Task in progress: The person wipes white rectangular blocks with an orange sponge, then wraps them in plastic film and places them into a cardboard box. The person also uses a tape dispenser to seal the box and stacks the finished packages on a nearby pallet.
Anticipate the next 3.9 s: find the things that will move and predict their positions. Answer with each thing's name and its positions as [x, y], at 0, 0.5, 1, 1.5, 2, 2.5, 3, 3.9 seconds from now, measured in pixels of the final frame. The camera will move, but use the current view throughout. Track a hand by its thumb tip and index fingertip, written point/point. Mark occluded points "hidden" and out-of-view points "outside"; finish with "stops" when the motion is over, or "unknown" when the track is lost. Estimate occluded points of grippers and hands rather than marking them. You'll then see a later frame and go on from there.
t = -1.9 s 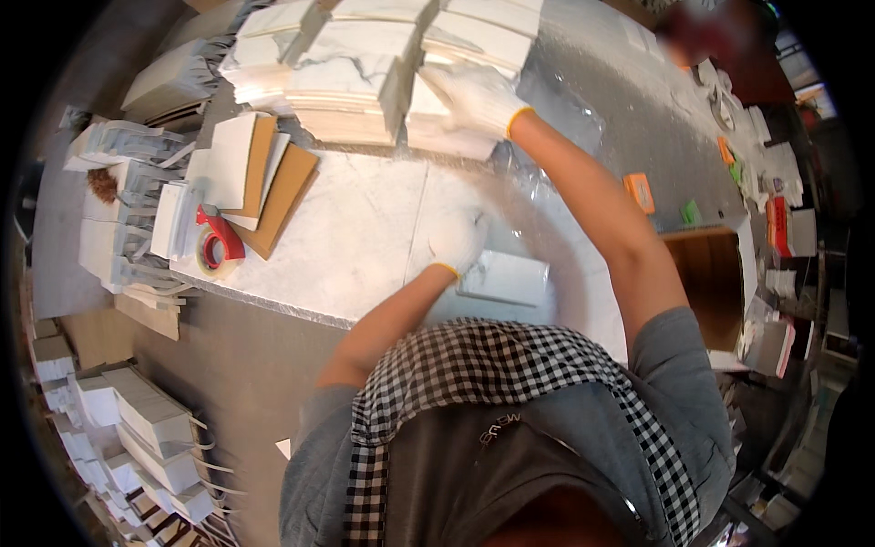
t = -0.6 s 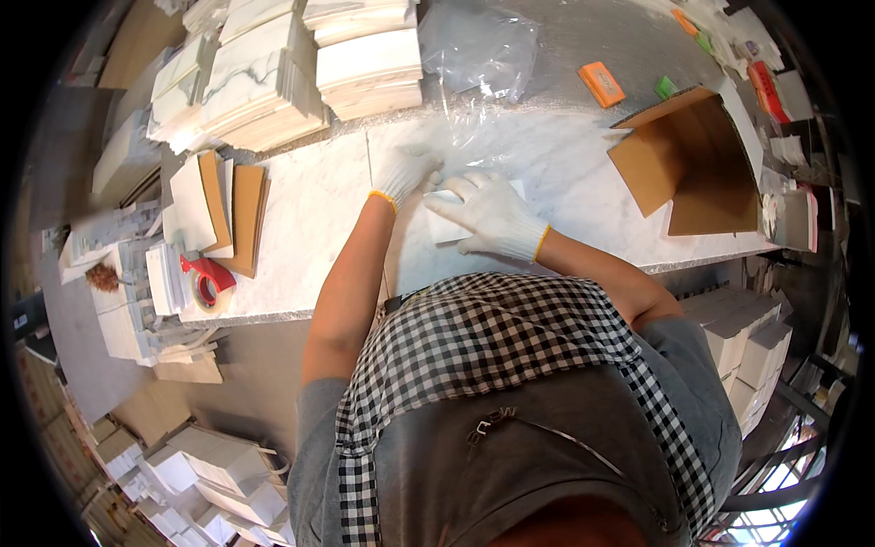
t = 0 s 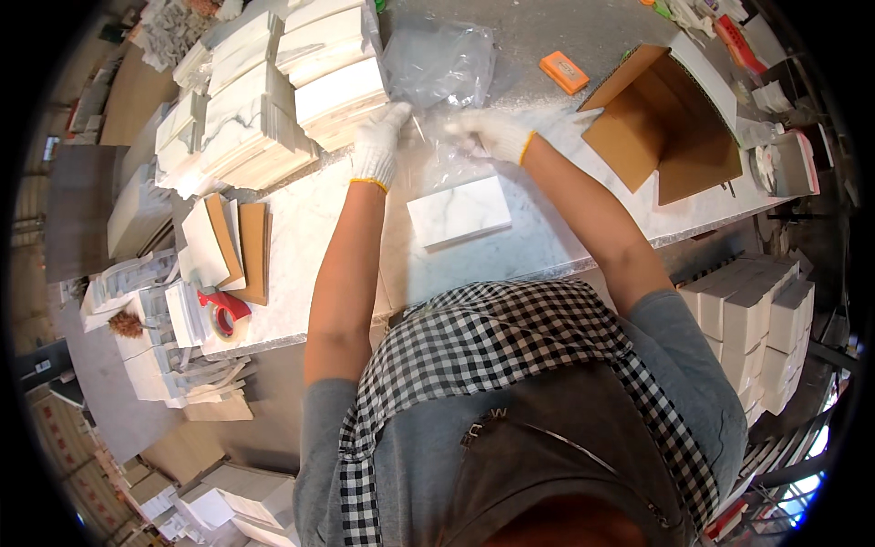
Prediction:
white marble tile: [339, 89] [339, 89] [339, 89] [335, 92] [337, 90] [429, 165] [466, 206] [464, 209]
clear plastic film sheet: [444, 148] [473, 208] [467, 258] [463, 250] [462, 255] [463, 260] [468, 276] [450, 159]
left hand: [405, 108]/[409, 110] [440, 270]/[448, 265] [452, 297]/[453, 285] [342, 117]/[328, 73] [344, 123]/[324, 86] [425, 202]/[395, 156] [460, 237]/[442, 185] [430, 176]/[421, 163]
right hand: [449, 124]/[444, 126] [539, 241]/[526, 235] [501, 280]/[498, 276] [498, 285]/[494, 284] [495, 282]/[491, 280] [495, 282]/[491, 280] [498, 283]/[494, 281] [483, 135]/[473, 132]

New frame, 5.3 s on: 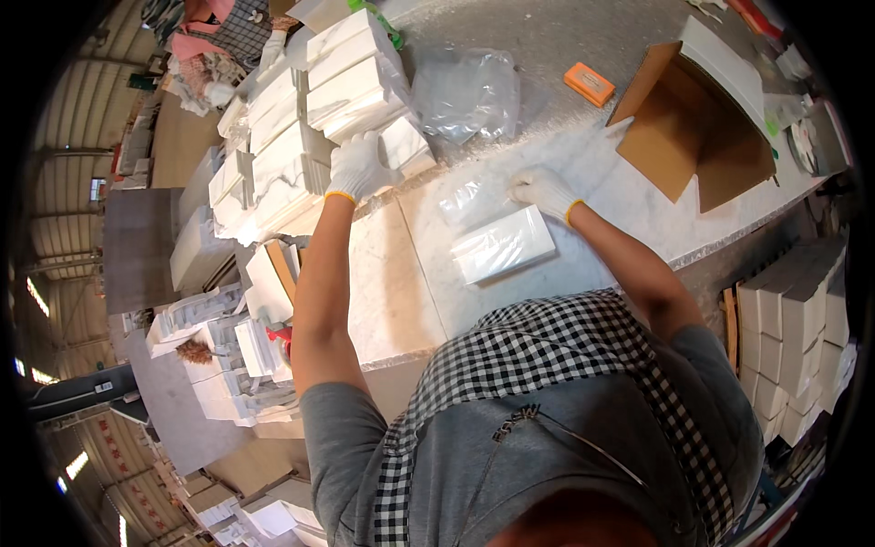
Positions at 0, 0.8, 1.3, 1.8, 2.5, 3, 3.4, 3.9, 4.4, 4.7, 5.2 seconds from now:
white marble tile: [383, 148] [505, 237] [502, 242] [502, 242] [501, 235] [500, 231] [502, 232] [499, 232] hidden hidden hidden
clear plastic film sheet: [481, 208] [487, 184] [484, 183] [487, 207] [510, 257] [506, 242] [509, 236] [500, 239] [513, 263] stops
left hand: [394, 176]/[372, 146] [503, 259]/[488, 216] [466, 207]/[452, 182] [443, 232]/[441, 222] [485, 276]/[468, 216] [482, 272]/[469, 216] [499, 283]/[487, 228] [478, 239]/[475, 235] [506, 304]/[461, 248] [511, 304]/[462, 233] [451, 252]/[456, 221]
right hand: [513, 195]/[513, 192] [507, 165]/[506, 169] [515, 185]/[504, 182] [531, 209]/[522, 204] [557, 264]/[558, 255] [555, 257]/[554, 246] [564, 239]/[558, 211] [512, 224]/[523, 199] [542, 290]/[549, 214] [543, 286]/[543, 210] [556, 232]/[552, 205]

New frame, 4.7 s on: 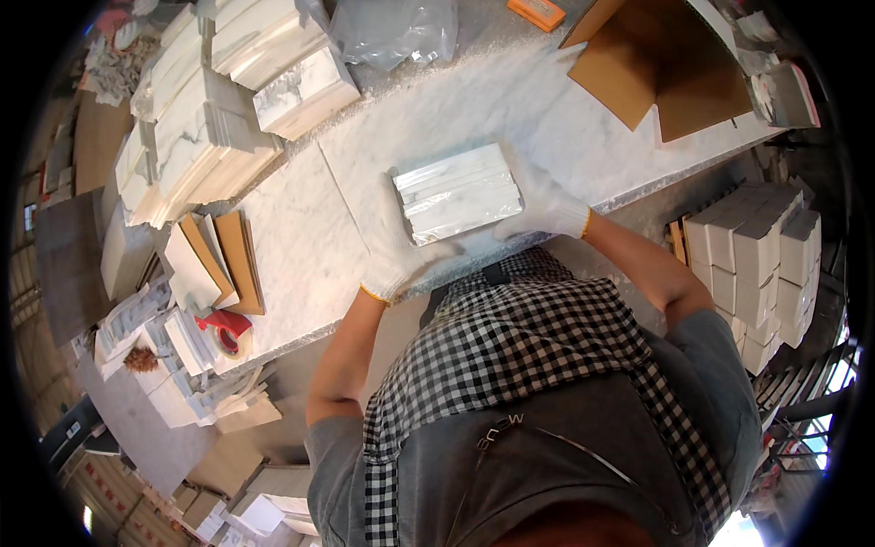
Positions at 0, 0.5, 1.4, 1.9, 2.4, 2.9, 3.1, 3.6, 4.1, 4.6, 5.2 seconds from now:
stack of white marble tiles: [458, 194] [459, 192] [450, 194] [378, 244] [374, 229] [471, 199] [526, 177] [646, 110] [660, 108] hidden hidden
clear plastic film sheet: [458, 194] [459, 192] [448, 194] [379, 242] [374, 227] [465, 196] [515, 175] [631, 107] [647, 107] hidden hidden
open white cardboard box: [659, 57] [659, 57] [659, 57] [659, 57] [659, 57] [659, 57] [659, 57] [684, 69] [669, 72] [649, 78] [642, 79]
left hand: [462, 247]/[396, 171] [386, 191]/[387, 158] [455, 234]/[406, 152] [415, 265]/[376, 222] [403, 255]/[377, 215] [425, 198]/[457, 174] [489, 169]/[512, 150] [630, 95]/[630, 84] [648, 96]/[643, 89] [643, 84]/[646, 86] [644, 71]/[645, 79]
right hand: [496, 224]/[490, 138] [508, 161]/[499, 134] [462, 231]/[430, 155] [411, 287]/[334, 221] [412, 264]/[363, 175] [554, 129]/[552, 75] [728, 81]/[763, 68] [716, 145]/[739, 114] [733, 54]/[730, 46] [720, 51]/[717, 42] [722, 51]/[720, 47]

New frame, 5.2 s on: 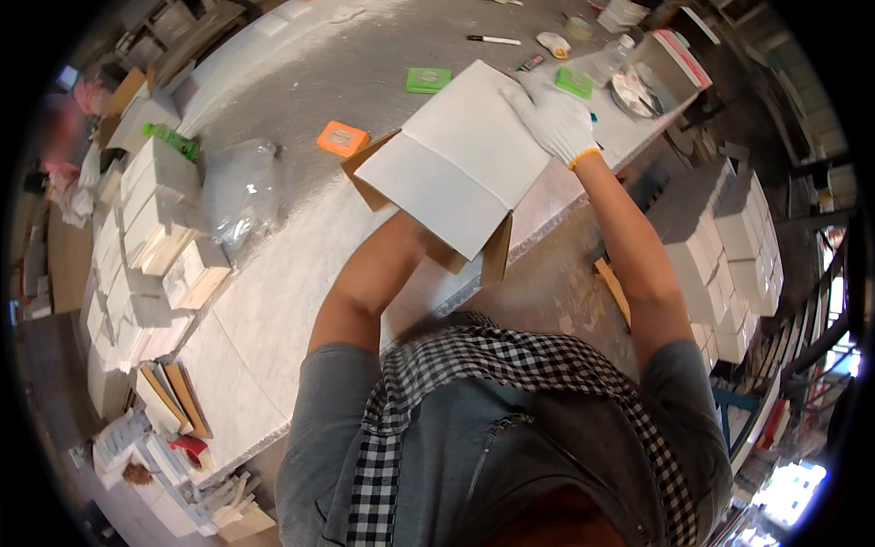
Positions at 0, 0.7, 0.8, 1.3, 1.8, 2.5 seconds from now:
open white cardboard box: [451, 164] [484, 172] [463, 187] [446, 195] stops
clear plastic film sheet: hidden hidden hidden [216, 212] [258, 183] [233, 220]
left hand: [465, 147]/[473, 154] [422, 202]/[431, 211] [378, 232]/[392, 241] [293, 348]/[309, 344] [267, 364]/[280, 359] [213, 219]/[253, 217]
right hand: [511, 88]/[522, 80] [520, 105]/[524, 76] [477, 140]/[479, 91] [223, 216]/[229, 193] [258, 200]/[269, 191] [248, 230]/[255, 216]

